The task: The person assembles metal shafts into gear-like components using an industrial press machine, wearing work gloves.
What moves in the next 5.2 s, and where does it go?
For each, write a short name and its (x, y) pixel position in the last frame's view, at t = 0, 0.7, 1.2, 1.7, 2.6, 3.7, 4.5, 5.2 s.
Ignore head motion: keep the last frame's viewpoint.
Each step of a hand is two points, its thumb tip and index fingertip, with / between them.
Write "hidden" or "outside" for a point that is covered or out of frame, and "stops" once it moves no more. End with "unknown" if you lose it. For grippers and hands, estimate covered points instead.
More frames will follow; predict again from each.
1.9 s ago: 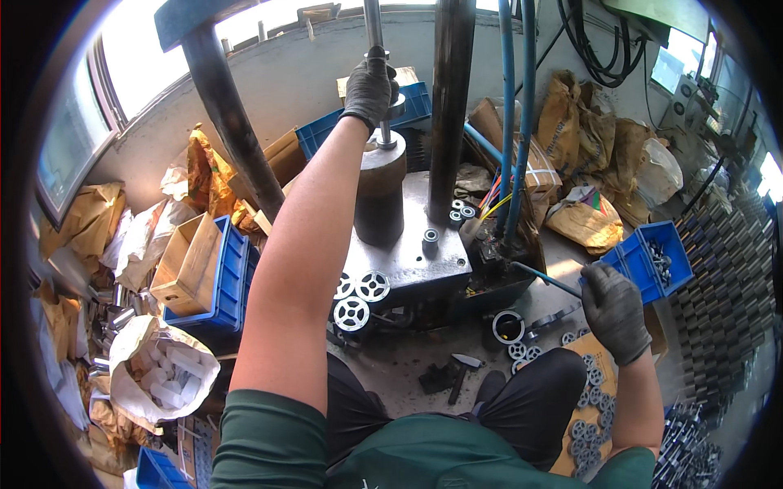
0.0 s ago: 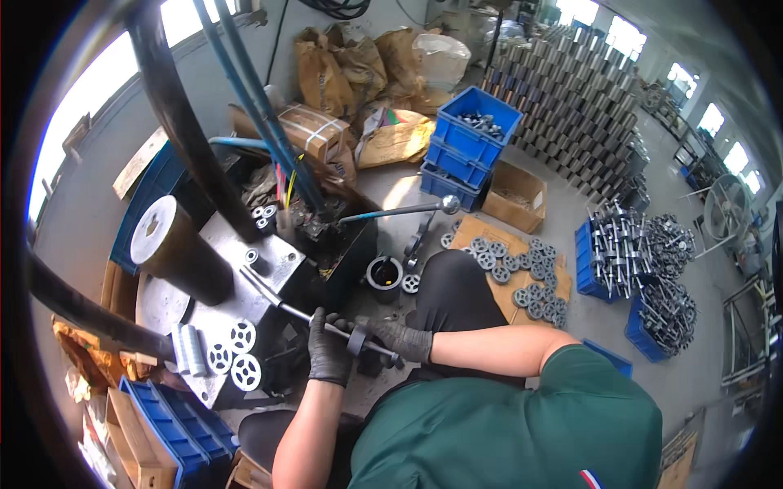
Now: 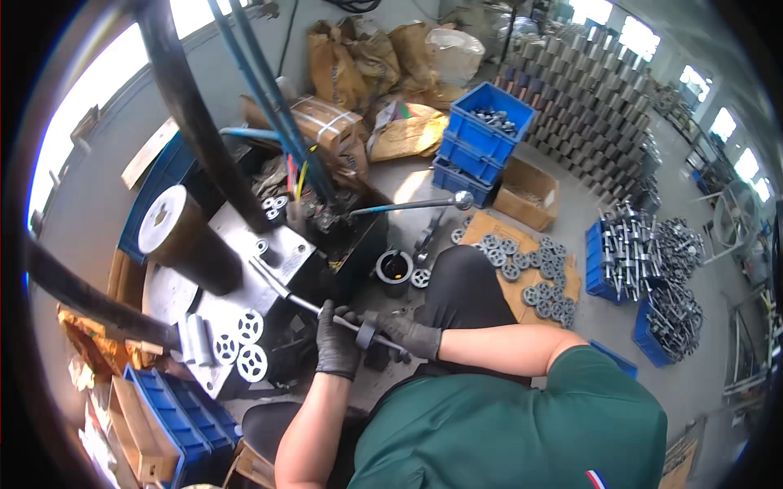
steel shaft with spoked wheel and bearings: (346, 325) (479, 262) (585, 338) (615, 380) hidden hidden hidden hidden
left hand: (322, 301)/(337, 309) (294, 299)/(292, 294) (288, 293)/(287, 285) (330, 327)/(332, 325) outside outside outside outside
right hand: (368, 313)/(360, 326) (526, 265)/(467, 278) (585, 344)/(582, 341) (622, 383)/(630, 386) (435, 228)/(431, 229) (410, 219)/(410, 220) (358, 267)/(350, 262) (279, 242)/(271, 233)

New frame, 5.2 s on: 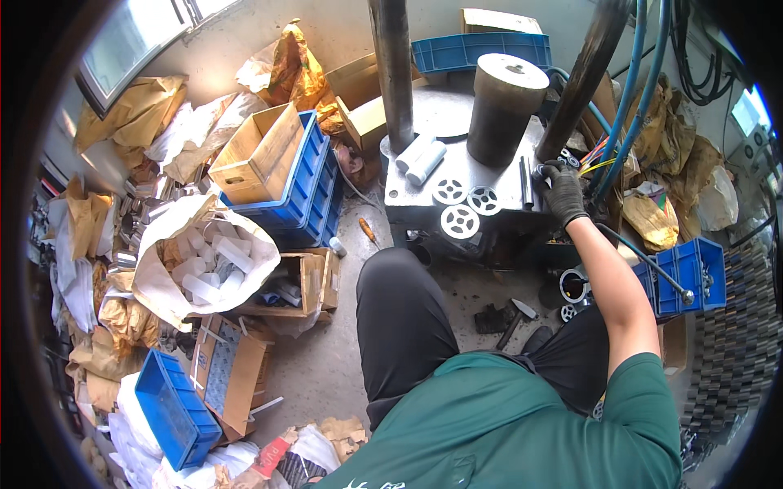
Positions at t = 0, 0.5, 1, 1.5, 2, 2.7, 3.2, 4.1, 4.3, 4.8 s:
stepped steel shaft: hidden hidden (454, 204) (565, 246) (544, 238) (544, 262) (538, 259) (510, 183) (489, 167) (473, 174)
small ball bearing: (544, 171) (562, 173) (556, 237) (560, 278) (565, 273) (598, 214) (576, 206) (528, 167) hidden hidden
left hand: (285, 407)/(279, 399) (278, 426)/(273, 419) (429, 189)/(431, 177) (543, 252)/(541, 242) (551, 249)/(550, 254) (549, 270)/(546, 274) (544, 269)/(540, 273) (436, 202)/(449, 209) (438, 196)/(449, 208) (443, 194)/(452, 209)
right hand: (541, 182)/(542, 171) (560, 178)/(560, 173) (556, 254)/(548, 245) (556, 277)/(550, 275) (560, 281)/(556, 275) (598, 220)/(594, 209) (579, 214)/(574, 205) (510, 149)/(508, 168) (486, 124)/(487, 148) (452, 155)/(464, 173)

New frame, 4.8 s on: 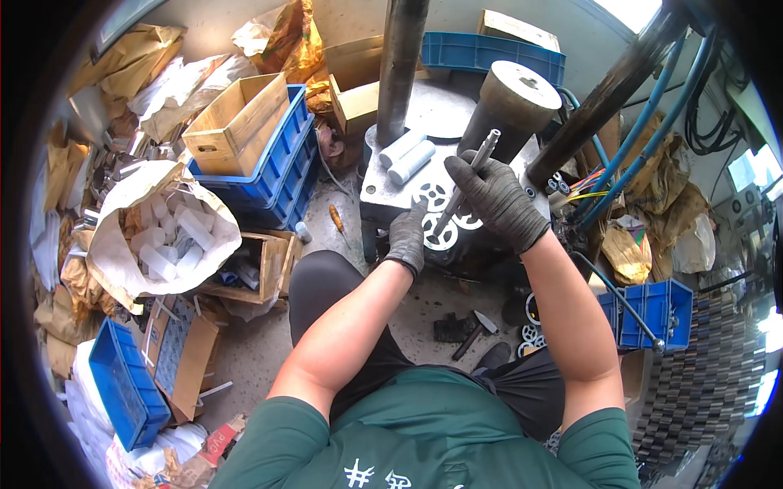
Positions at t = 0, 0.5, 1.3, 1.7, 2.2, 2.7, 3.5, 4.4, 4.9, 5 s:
steel sleeve tube: (514, 198) (514, 198) (514, 198) (514, 198) (514, 198) (514, 198) (514, 198) (502, 185) (572, 57) outside
stepped steel shaft: (462, 186) (467, 190) (464, 208) (500, 256) (552, 311) (523, 256) (546, 18) (572, 30) stops
spoked metal wheel: (438, 231) (436, 230) (440, 231) (442, 240) (490, 283) (509, 306) (519, 71) (567, 83) stops
small ball bearing: hidden hidden hidden hidden (587, 316) (556, 250) (565, 2) (633, 29) stops
left hand: (423, 197)/(429, 213) (423, 197)/(428, 204) (424, 205)/(428, 216) (439, 219)/(434, 230) (486, 281)/(482, 260) (509, 298)/(509, 291) (518, 52)/(508, 52) (500, 206)/(493, 168) (582, 111)/(574, 102) (593, 28)/(582, 22)
right hand: (445, 162)/(453, 182) (441, 165)/(454, 187) (458, 188)/(462, 203) (530, 257)/(509, 254) (560, 306)/(548, 304) (574, 310)/(591, 270) (629, 328)/(630, 323) (633, 319)/(635, 313) stops

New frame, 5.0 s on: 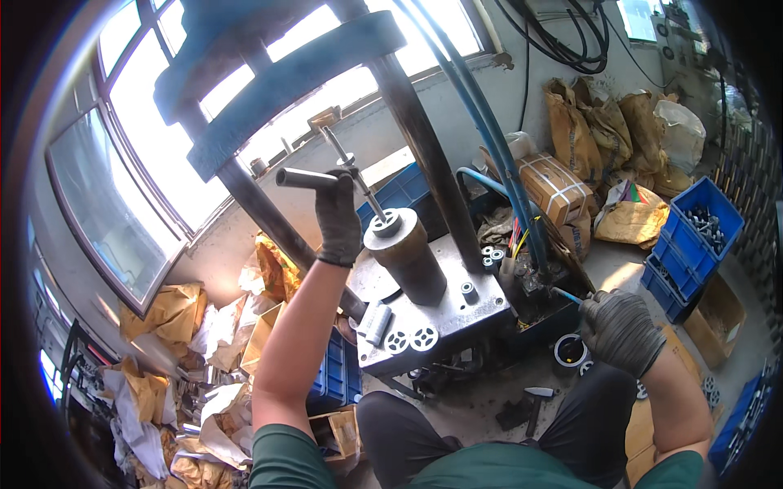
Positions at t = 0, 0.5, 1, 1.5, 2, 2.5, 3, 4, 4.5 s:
steel sleeve tube: (311, 181) (290, 119) (291, 121) (332, 121) (327, 124) (329, 125) (331, 123) (348, 124) (351, 127)
blue press lever with ball knob: (582, 302) (583, 303) (581, 304) (580, 303) (582, 304) (580, 317) (578, 315) (568, 257) (578, 326)
small ball bearing: (347, 161) (347, 161) (347, 161) (353, 160) (353, 160) (352, 161) (352, 162) (362, 157) (362, 155)
left hand: (351, 179)/(350, 177) (322, 122)/(322, 123) (324, 119)/(324, 119) (356, 142)/(357, 146) (348, 147)/(354, 154) (349, 148)/(355, 153) (345, 154)/(357, 156) (389, 191)/(393, 195) (390, 190)/(393, 195)
right hand: (589, 320)/(594, 314) (590, 327)/(596, 319) (587, 331)/(592, 317) (588, 331)/(590, 316) (591, 333)/(591, 320) (600, 379)/(602, 368) (600, 371)/(594, 357) (570, 199)/(557, 171) (596, 393)/(604, 388)

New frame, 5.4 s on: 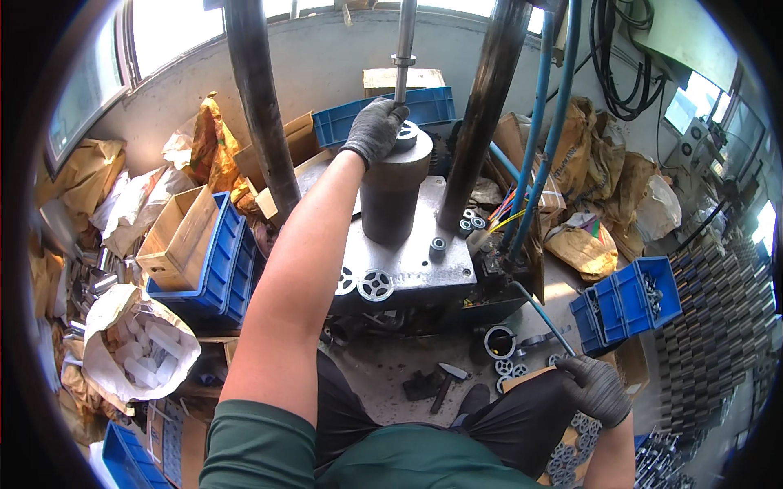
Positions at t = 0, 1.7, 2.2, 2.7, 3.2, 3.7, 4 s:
steel sleeve tube: (406, 26) (406, 46) (407, 52) (405, 55) (407, 57) (408, 56) (408, 50)
blue press lever with ball knob: (546, 319) (549, 322) (550, 323) (549, 318) (572, 295) (569, 252) (572, 251)
stepped steel shaft: (401, 86) (400, 104) stops
small ball bearing: (404, 60) (402, 83) (403, 86) stops
left hand: (407, 109)/(404, 111) (397, 107)/(405, 113) (397, 110)/(406, 115) (398, 109)/(406, 115) (400, 108)/(410, 112) (401, 88)/(405, 103) (388, 88)/(401, 100)
right hand: (563, 383)/(561, 370) (564, 383)/(562, 373) (565, 387)/(561, 373) (568, 381)/(563, 367) (610, 270)/(611, 262) (596, 168)/(604, 157) (600, 178)/(599, 171)

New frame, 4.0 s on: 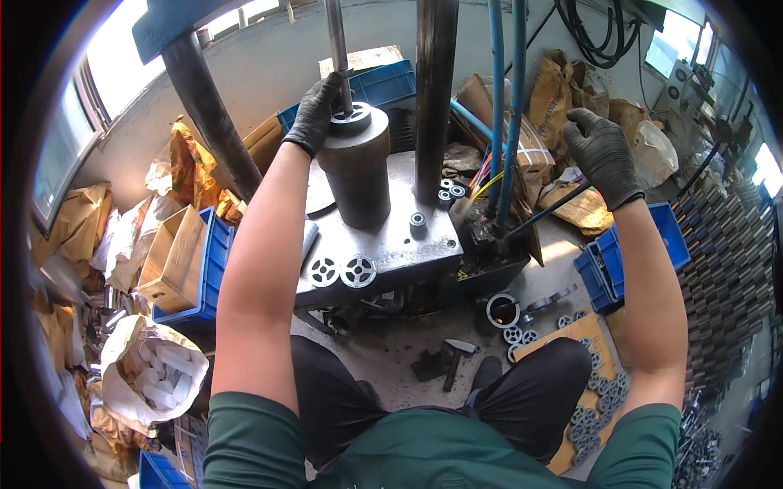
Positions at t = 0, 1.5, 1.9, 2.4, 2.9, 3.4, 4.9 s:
steel sleeve tube: (336, 34) (333, 23) (333, 23) (323, 19) (298, 17) (234, 29) outside
blue press lever with ball knob: (554, 207) (563, 276) (563, 276) (563, 276) (563, 276) (563, 276) (550, 255)
stepped steel shaft: (345, 94) (344, 91) (344, 91) (335, 94) (323, 89) (313, 77) (354, 62)
spoked metal wheel: (350, 115) (349, 115) (349, 115) (342, 119) (339, 107) (336, 91) (358, 77)
small ball bearing: (417, 219) (438, 250) (429, 274) (449, 255) (399, 153) hidden hidden
left hand: (332, 75)/(348, 85) (439, 247)/(433, 232) (430, 267)/(430, 249) (331, 53)/(330, 61) (306, 56)/(324, 77) (264, 55)/(299, 64) (345, 13)/(357, 37)
right hand: (569, 123)/(568, 117) (495, 308)/(502, 274) (428, 301)/(432, 276) (445, 271)/(450, 259) (397, 165)/(398, 157) (416, 218)/(417, 210) (579, 254)/(581, 232)

